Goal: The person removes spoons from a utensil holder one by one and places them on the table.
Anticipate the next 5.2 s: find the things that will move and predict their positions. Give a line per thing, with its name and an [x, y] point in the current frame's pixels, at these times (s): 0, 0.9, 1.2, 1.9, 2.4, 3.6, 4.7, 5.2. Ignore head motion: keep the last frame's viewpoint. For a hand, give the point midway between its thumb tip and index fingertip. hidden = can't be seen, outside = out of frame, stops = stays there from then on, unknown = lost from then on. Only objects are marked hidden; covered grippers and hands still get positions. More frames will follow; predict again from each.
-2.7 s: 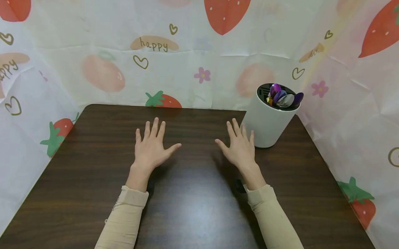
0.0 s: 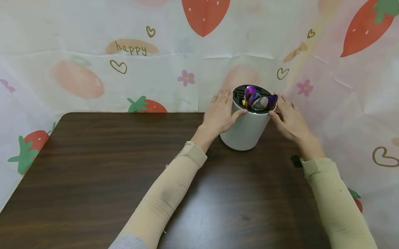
white utensil holder with black slotted top: [246, 119] [206, 124] [185, 126] [169, 130] stops
slim dark purple spoon: [272, 101] [272, 101] [272, 101] [272, 101] [272, 101] [177, 109] [185, 101] [197, 95]
left hand: [234, 102] [191, 108] [169, 111] [155, 114] [156, 114] unknown
right hand: [264, 103] [223, 106] [202, 108] [185, 113] [190, 110] [179, 109] [189, 98] [206, 85]

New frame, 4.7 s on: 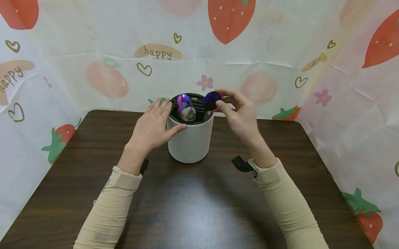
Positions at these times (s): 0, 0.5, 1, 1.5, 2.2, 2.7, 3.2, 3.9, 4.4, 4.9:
slim dark purple spoon: [211, 102] [223, 97] [247, 91] [240, 115] [222, 137] [218, 142] [215, 147] [214, 152] stops
right hand: [212, 100] [231, 88] [261, 81] [247, 98] [225, 116] [221, 119] [216, 124] [214, 130] [216, 131] [220, 122]

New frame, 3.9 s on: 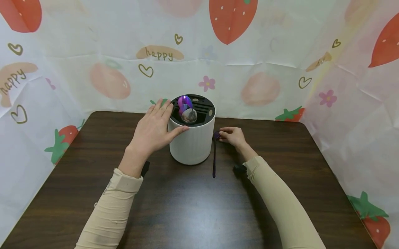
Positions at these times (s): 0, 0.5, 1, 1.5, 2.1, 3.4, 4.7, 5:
silver spoon with patterned handle: [190, 116] [190, 116] [190, 116] [190, 116] [190, 116] [189, 114] [204, 101] [210, 101]
right hand: [216, 131] [218, 132] [222, 123] [223, 110] [201, 113] [192, 113] [209, 96] [218, 94]

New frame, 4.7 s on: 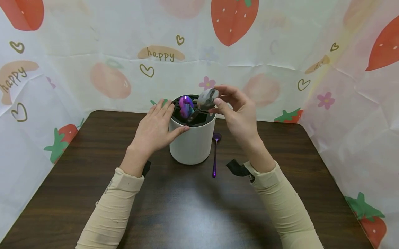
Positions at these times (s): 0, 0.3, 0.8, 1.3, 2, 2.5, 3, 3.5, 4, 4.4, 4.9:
silver spoon with patterned handle: [205, 102] [211, 101] [227, 103] [239, 104] [260, 111] [242, 133] [234, 143] [229, 146] [226, 150] stops
right hand: [211, 97] [220, 94] [242, 94] [261, 94] [277, 97] [248, 111] [237, 118] [232, 122] [227, 127] [225, 130] [226, 131]

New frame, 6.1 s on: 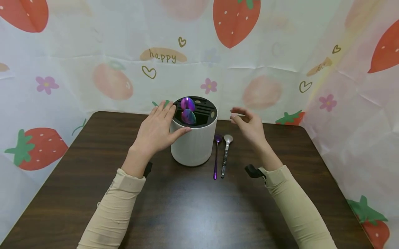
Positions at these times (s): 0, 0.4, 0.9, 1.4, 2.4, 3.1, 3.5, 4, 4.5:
iridescent spoon with ornate handle: [189, 117] [189, 117] [189, 117] [189, 116] [202, 102] [218, 101] [238, 96] [253, 116] [249, 141]
right hand: [227, 113] [209, 110] [189, 115] [189, 114] [205, 99] [230, 87] [256, 82] [267, 97] [254, 116]

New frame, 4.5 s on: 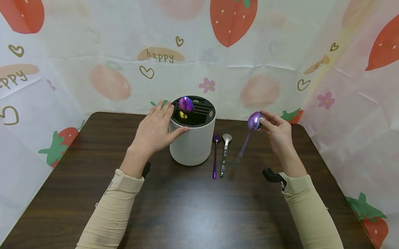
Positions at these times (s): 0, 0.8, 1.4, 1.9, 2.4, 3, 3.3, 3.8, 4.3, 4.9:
iridescent spoon with ornate handle: [247, 140] [239, 151] [236, 153] [236, 155] [233, 157] stops
right hand: [252, 115] [241, 128] [237, 133] [236, 135] [239, 135] [227, 106] [210, 102] [188, 104] [186, 104] [190, 105]

